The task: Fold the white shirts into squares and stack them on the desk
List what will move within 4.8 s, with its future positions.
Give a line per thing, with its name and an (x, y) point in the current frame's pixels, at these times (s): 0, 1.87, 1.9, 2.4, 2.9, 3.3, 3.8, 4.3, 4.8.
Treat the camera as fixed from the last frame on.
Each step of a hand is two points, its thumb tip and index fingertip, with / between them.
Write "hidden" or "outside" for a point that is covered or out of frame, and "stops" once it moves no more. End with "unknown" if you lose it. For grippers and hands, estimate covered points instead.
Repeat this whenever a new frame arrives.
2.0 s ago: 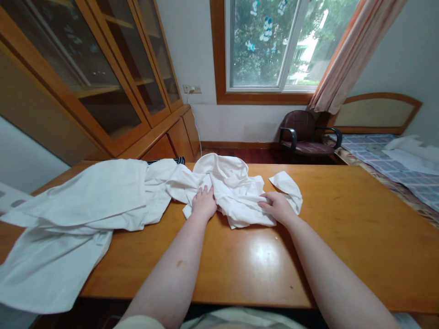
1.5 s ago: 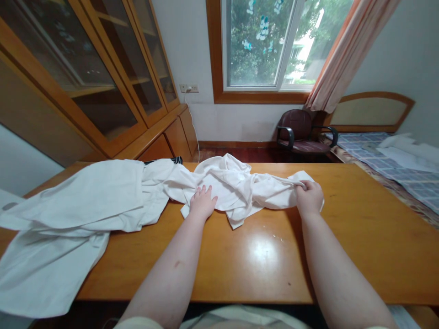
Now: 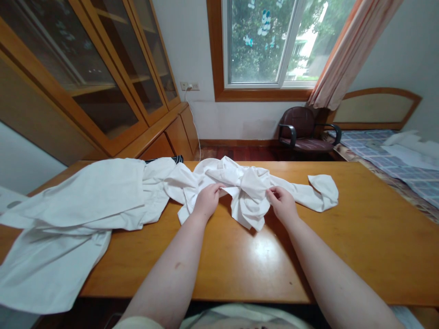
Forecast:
white long-sleeved button shirt: (243, 190) (241, 196) (241, 197) (241, 203) (244, 212) (245, 218) (246, 221) stops
left hand: (217, 191)/(225, 188) (182, 181)/(183, 181) (181, 181)/(182, 181) (185, 178)/(187, 180) (224, 194)/(228, 198) (228, 197)/(229, 196) (235, 208)/(235, 187) (234, 207)/(234, 188) (235, 208)/(236, 191)
right hand: (267, 191)/(266, 195) (311, 180)/(309, 186) (311, 180)/(309, 186) (306, 180)/(306, 184) (267, 198)/(271, 202) (270, 191)/(269, 194) (261, 208)/(263, 200) (265, 203)/(264, 203) (267, 210)/(269, 208)

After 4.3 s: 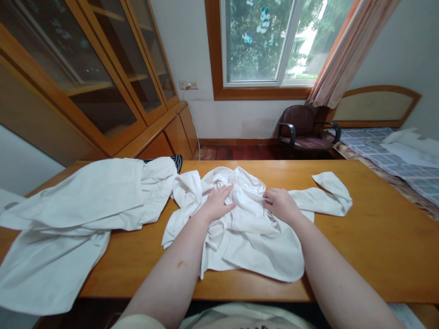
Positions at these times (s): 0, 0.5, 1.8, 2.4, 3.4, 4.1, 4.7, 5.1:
left hand: (234, 206)/(233, 187) (235, 207)/(235, 190) (227, 194)/(230, 187) (227, 192)/(231, 190) (225, 193)/(228, 186) (227, 193)/(227, 195) (225, 191)/(228, 193) (231, 203)/(229, 192)
right hand: (265, 202)/(263, 202) (266, 208)/(269, 207) (270, 200)/(262, 195) (266, 196)/(263, 197) (264, 193)/(271, 203) (259, 200)/(268, 208) (259, 198)/(270, 208) (257, 206)/(263, 198)

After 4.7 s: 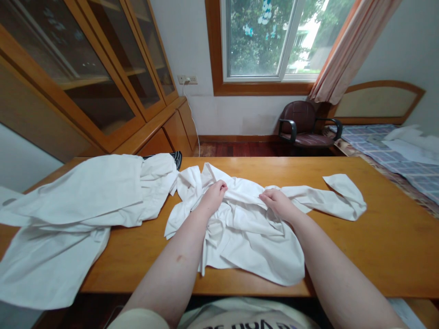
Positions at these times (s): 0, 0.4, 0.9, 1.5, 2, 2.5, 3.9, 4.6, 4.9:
left hand: (225, 188)/(227, 190) (231, 200)/(229, 189) (226, 191)/(228, 188) (224, 187)/(227, 187) (229, 193)/(234, 185) (226, 189)/(229, 188) (213, 180)/(215, 178) (210, 180)/(212, 175) (217, 183)/(207, 168)
right hand: (259, 195)/(270, 205) (257, 203)/(263, 195) (266, 193)/(268, 190) (266, 191)/(265, 193) (265, 195)/(264, 197) (265, 192)/(263, 191) (275, 191)/(277, 190) (292, 183)/(290, 180) (280, 184)/(295, 170)

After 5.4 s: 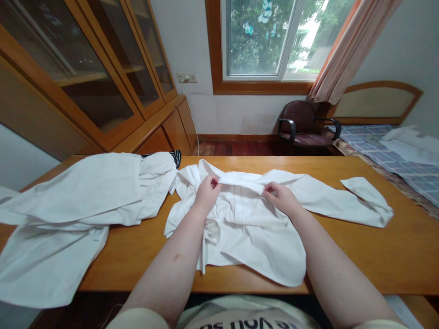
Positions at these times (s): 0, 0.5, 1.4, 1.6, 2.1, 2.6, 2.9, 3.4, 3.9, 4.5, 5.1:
white long-sleeved button shirt: (246, 218) (244, 213) (246, 212) (245, 209) (245, 203) (243, 197) (243, 196) (243, 191) stops
left hand: (220, 184)/(218, 184) (227, 192)/(228, 176) (228, 191)/(229, 190) (230, 198)/(225, 198) (232, 196)/(227, 184) (222, 189)/(220, 183) (226, 193)/(220, 181) (219, 183)/(216, 181) (226, 194)/(219, 183) (246, 220)/(249, 204) (235, 210)/(239, 213)
right hand: (265, 193)/(264, 193) (263, 194)/(262, 177) (264, 205)/(265, 191) (265, 201)/(266, 188) (263, 203)/(266, 202) (262, 197)/(265, 186) (262, 194)/(266, 183) (259, 199)/(262, 189) (259, 196)/(263, 184) (260, 194)/(263, 184) (263, 190)/(263, 191)

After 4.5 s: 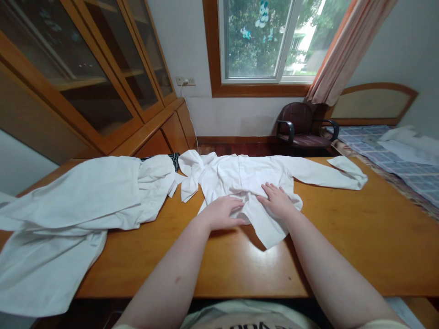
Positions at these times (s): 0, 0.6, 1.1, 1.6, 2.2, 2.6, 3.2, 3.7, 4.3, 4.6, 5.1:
white long-sleeved button shirt: (244, 190) (243, 191) (245, 195) (246, 199) (244, 203) (244, 203) (243, 205) (242, 207) (239, 209) (242, 210) (242, 211)
left hand: (245, 223)/(248, 207) (235, 213)/(238, 216) (233, 227)/(233, 230) (246, 221)/(246, 225) (236, 225)/(234, 197) (236, 216)/(234, 199) (219, 188)/(221, 183) (221, 196)/(208, 185) (212, 193)/(199, 182) (203, 192)/(193, 182) (202, 195)/(193, 183)
right hand: (259, 196)/(262, 186) (261, 192)/(262, 193) (261, 194)/(262, 192) (260, 203)/(262, 187) (258, 211)/(261, 186) (257, 206)/(261, 186) unknown

